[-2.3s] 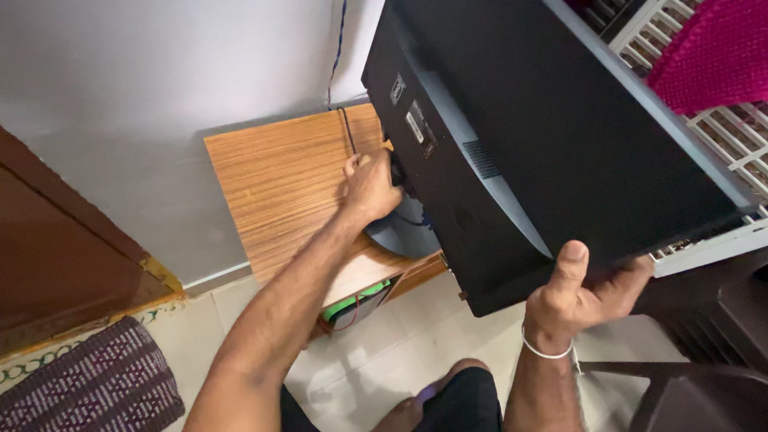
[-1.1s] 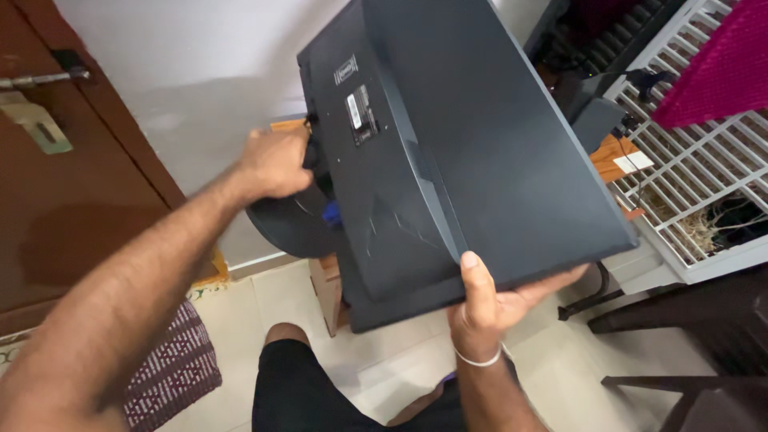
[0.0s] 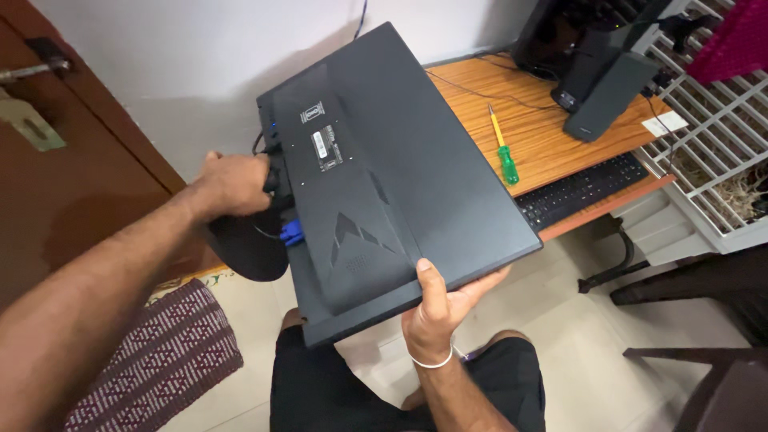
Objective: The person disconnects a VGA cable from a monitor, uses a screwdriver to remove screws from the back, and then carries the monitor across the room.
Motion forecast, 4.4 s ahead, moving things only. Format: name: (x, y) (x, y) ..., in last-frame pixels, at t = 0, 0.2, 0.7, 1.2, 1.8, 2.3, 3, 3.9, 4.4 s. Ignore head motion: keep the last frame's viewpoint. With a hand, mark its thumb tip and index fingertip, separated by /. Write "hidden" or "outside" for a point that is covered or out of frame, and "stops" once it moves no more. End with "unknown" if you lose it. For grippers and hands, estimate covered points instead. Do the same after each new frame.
black computer monitor: (390, 186) (401, 191) (405, 195) (407, 192) (407, 177) (406, 174) (394, 163) (408, 184) (406, 181)
round black monitor base: (248, 246) (262, 244) (271, 236) (282, 227) (297, 223) (295, 196) stops
black power cable: (257, 143) (257, 143) (257, 143) (257, 143) (257, 143) (290, 144) (296, 147) (313, 144) (298, 140)
left hand: (258, 198)/(259, 178) (273, 198)/(271, 178) (287, 195)/(284, 183) (302, 190)/(298, 184) (316, 180)/(312, 173) (301, 132)/(290, 128) (284, 130)/(275, 128) (285, 117)/(280, 113) (274, 98)/(277, 97)
right hand: (426, 267)/(502, 231) (441, 266)/(515, 233) (455, 258)/(515, 232) (468, 251)/(514, 229) (472, 239)/(506, 221) (472, 234)/(493, 219) (375, 152)/(376, 128) (296, 108)/(298, 85) (295, 100)/(293, 79)

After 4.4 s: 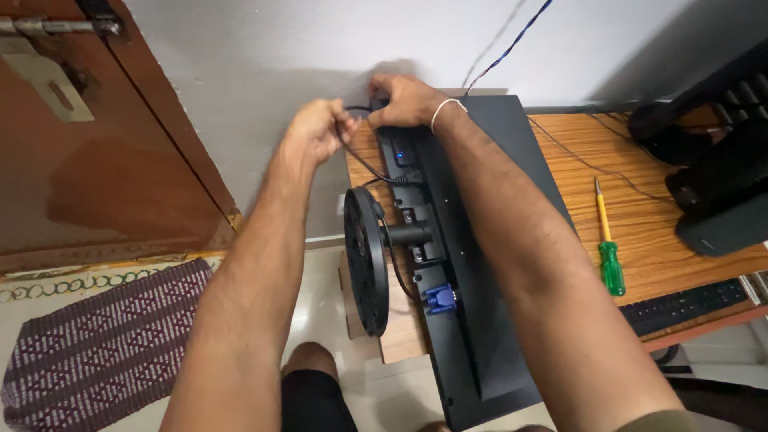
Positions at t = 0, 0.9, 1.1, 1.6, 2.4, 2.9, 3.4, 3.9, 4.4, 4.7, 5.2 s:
green and yellow screwdriver: (606, 238) (606, 238) (606, 238) (606, 238) (606, 238) (606, 238) (606, 238) (606, 238) (625, 233) (590, 387) (385, 410)
VGA cable with blue plug: (418, 300) (418, 300) (418, 300) (414, 299) (413, 289) (413, 289) (411, 287) (426, 320) stops
black power cable: (355, 156) (354, 158) (345, 165) (370, 167) (365, 160) (359, 162) (355, 158) (357, 167) stops
left hand: (345, 108)/(346, 105) (354, 132)/(347, 95) (335, 148)/(345, 155) (365, 151)/(368, 157) (365, 111)/(342, 91) (358, 126)/(341, 99) (343, 134)/(330, 107) (308, 162)/(292, 152) (309, 302)/(301, 297) (375, 369)/(367, 364) (350, 330)/(338, 318)
right hand: (374, 123)/(374, 94) (369, 135)/(374, 107) (364, 132)/(372, 108) (369, 118)/(371, 89) (363, 111)/(370, 84) (481, 233)/(465, 195) (535, 404)/(530, 329) (606, 319)/(641, 284) (629, 250)/(628, 251) outside/(562, 424) outside

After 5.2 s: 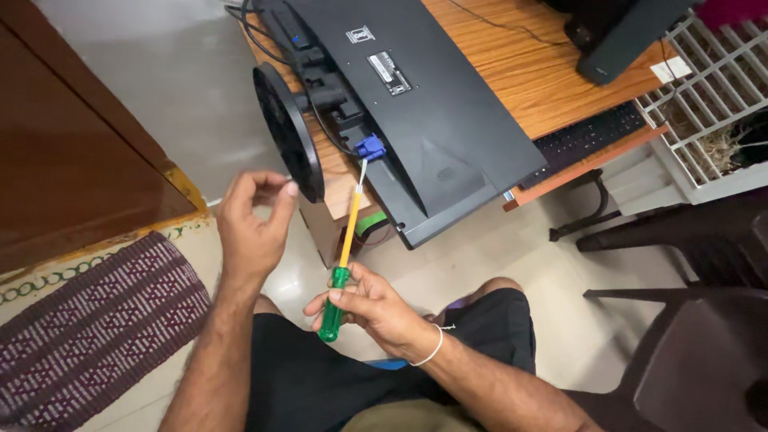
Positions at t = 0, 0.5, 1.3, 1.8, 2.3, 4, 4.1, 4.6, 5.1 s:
round black monitor base: (288, 132) (294, 137) (297, 145) (342, 109) (505, 50) (501, 76) stops
green and yellow screwdriver: (346, 252) (414, 222) (329, 114) (424, 41) (578, 62) (453, 64) (455, 88) (342, 246) (332, 241)
left hand: (293, 185)/(279, 178) (303, 133)/(283, 65) (236, 66)/(274, 79) (272, 26)/(278, 50) (302, 78)/(300, 69) (180, 290)/(179, 296) (157, 266)/(155, 270) (326, 161)/(337, 140) (343, 168)/(346, 146)
right hand: (335, 295)/(330, 281) (406, 265)/(398, 249) (314, 171)/(327, 156) (404, 113)/(415, 111) (555, 65)/(562, 74) (462, 116)/(453, 96) (457, 146)/(453, 121) (339, 271)/(331, 266) (325, 267)/(316, 263)

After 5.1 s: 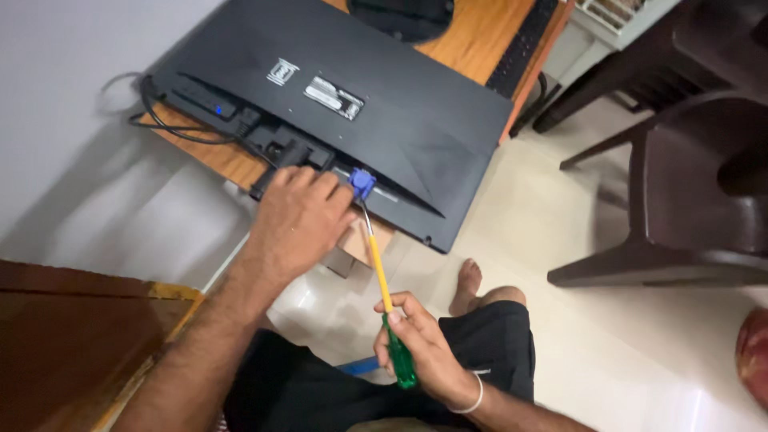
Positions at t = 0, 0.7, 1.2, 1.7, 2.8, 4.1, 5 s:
green and yellow screwdriver: (384, 288) (350, 300) (344, 294) (340, 295) (324, 296) (324, 279) (313, 287)
left hand: (353, 219)/(344, 197) (342, 231)/(339, 209) (342, 231)/(341, 210) (341, 228)/(341, 208) (336, 220)/(344, 207) (334, 315)/(295, 309) (311, 298)/(308, 300)
right hand: (392, 313)/(377, 312) (353, 321)/(340, 314) (345, 315)/(330, 307) (342, 316)/(325, 307) (318, 309)/(312, 302) (328, 280)/(306, 278) (326, 271)/(316, 270)

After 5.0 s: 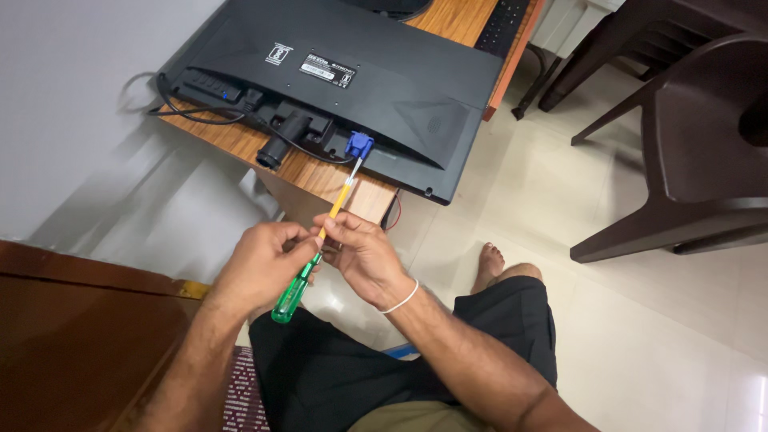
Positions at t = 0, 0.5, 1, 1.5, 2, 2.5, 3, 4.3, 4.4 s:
green and yellow screwdriver: (320, 238) (319, 239) (321, 241) (336, 245) (341, 249) (343, 252) (330, 240) (323, 236) (322, 236)
VGA cable with blue plug: (337, 162) (337, 162) (337, 162) (361, 148) (360, 148) (347, 157) (347, 158) stops
left hand: (318, 244)/(317, 250) (322, 257)/(309, 252) (315, 209)/(299, 206) (342, 146)/(339, 141) (341, 151)/(331, 150) (318, 143)/(322, 142) (320, 163)/(322, 160) stops
right hand: (332, 223)/(323, 224) (339, 222)/(325, 220) (331, 214)/(324, 218) (341, 216)/(340, 233) (354, 215)/(344, 229) (351, 227)/(340, 232) (338, 216)/(330, 218) (330, 211)/(324, 217) (328, 210)/(324, 218)

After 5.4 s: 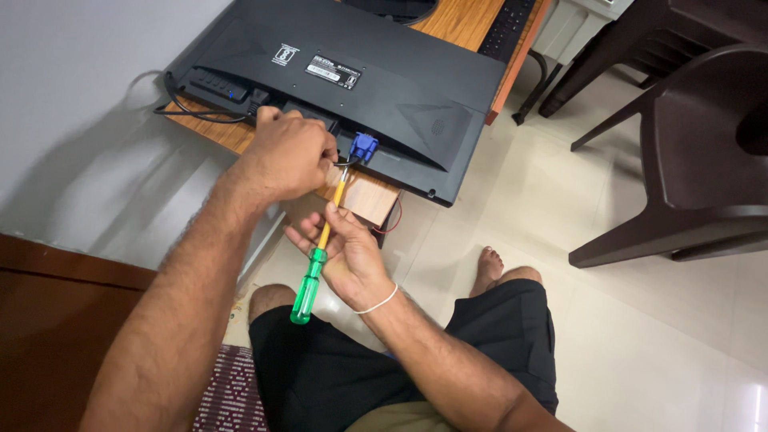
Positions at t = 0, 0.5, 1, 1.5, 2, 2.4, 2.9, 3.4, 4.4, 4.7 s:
green and yellow screwdriver: (324, 240) (321, 237) (328, 263) (453, 234) (421, 108) stops
VGA cable with blue plug: (352, 160) (353, 160) (362, 149) stops
left hand: (322, 164)/(326, 163) (330, 157)/(329, 158) (343, 149)/(339, 151) (340, 148)/(340, 148) (341, 149)/(339, 144) (339, 151)/(339, 148) (336, 148)/(336, 142) (334, 148)/(334, 141) (337, 151)/(335, 145) (340, 154)/(337, 147)
right hand: (333, 208)/(331, 213) (336, 204)/(325, 206) (330, 230)/(328, 235) (452, 215)/(450, 215) (421, 118)/(429, 120) stops

